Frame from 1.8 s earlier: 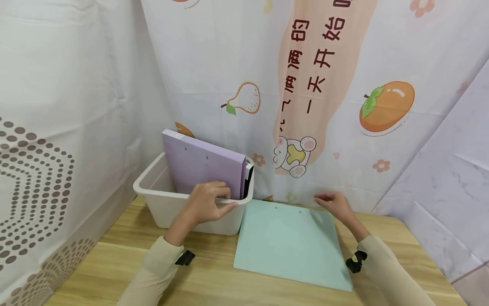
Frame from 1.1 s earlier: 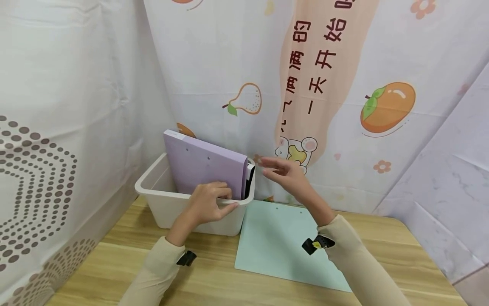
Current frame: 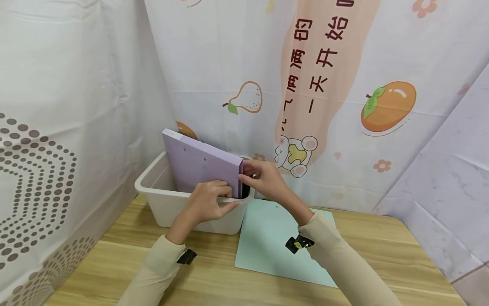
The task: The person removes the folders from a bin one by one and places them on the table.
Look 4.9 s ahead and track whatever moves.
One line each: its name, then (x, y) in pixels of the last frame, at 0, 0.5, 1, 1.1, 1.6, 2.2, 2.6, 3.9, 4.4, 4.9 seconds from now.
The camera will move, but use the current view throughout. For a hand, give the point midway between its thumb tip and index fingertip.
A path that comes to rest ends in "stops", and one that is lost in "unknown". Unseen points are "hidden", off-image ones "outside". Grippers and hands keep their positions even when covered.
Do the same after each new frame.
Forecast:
purple folder: (203, 167) (204, 166) (204, 165) (206, 164) (214, 147) (210, 152) (205, 155) (206, 153) (212, 150) (212, 150)
right hand: (235, 172) (232, 163) (239, 165) (243, 162) (265, 161) (258, 176) (252, 183) (247, 186) (257, 174) (258, 174)

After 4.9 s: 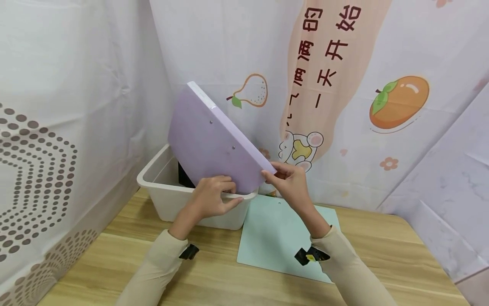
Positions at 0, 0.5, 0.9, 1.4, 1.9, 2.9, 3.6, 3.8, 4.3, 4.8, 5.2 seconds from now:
purple folder: (215, 145) (216, 145) (216, 144) (212, 147) (214, 147) (220, 135) (240, 109) (255, 102) (287, 121) (299, 142) (311, 159)
right hand: (261, 170) (265, 165) (265, 160) (261, 156) (264, 157) (275, 143) (309, 123) (329, 118) (364, 127) (384, 140) (397, 155)

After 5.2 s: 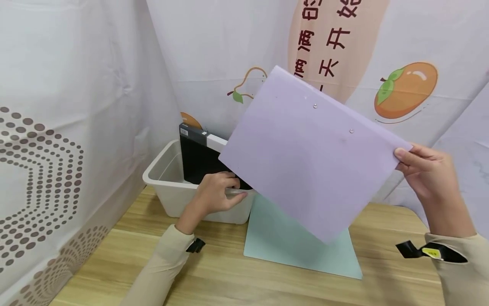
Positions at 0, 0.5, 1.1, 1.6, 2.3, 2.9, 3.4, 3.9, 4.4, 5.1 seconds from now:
purple folder: (312, 154) (332, 180) (346, 203) (354, 214) (332, 228) (328, 228) (324, 226) (322, 226) (316, 228) (312, 227)
right hand: (400, 149) (423, 167) (430, 178) (436, 185) (394, 193) (388, 190) (377, 187) (374, 187) (366, 192) (361, 192)

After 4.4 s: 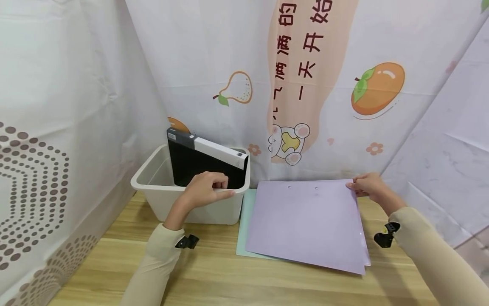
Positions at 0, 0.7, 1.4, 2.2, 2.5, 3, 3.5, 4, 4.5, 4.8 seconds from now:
purple folder: (305, 224) (301, 223) (296, 223) (294, 223) (294, 224) (293, 226) (294, 225) (295, 222) (291, 222) (290, 221)
right hand: (349, 186) (344, 186) (338, 186) (333, 188) (333, 189) (332, 191) (331, 189) (336, 190) (330, 188) (330, 187)

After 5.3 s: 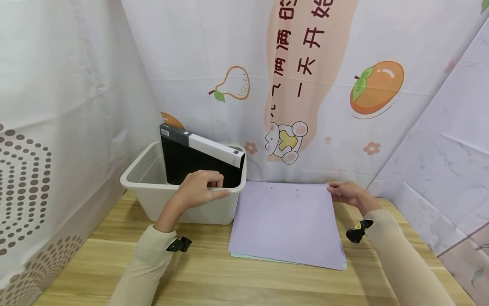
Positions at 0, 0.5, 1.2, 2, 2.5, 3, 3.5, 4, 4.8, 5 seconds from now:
right hand: (328, 188) (326, 191) (326, 195) (324, 197) (325, 196) (324, 196) (322, 186) (301, 162) (258, 154) (251, 156)

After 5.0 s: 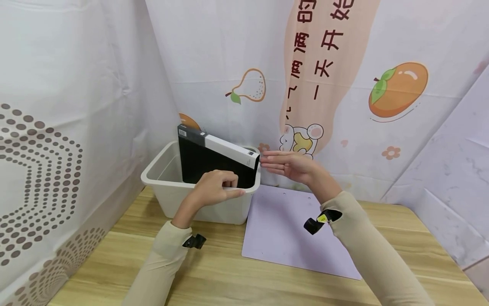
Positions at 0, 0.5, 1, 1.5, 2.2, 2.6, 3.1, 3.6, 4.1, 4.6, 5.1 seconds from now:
black folder with white spine label: (217, 162) (217, 162) (216, 161) (217, 160) (216, 161) (217, 160) (217, 161) (216, 162) (216, 157) (220, 137) (220, 133)
right hand: (265, 157) (253, 163) (251, 159) (251, 159) (250, 158) (250, 156) (249, 156) (248, 159) (255, 156) (274, 155) (276, 160)

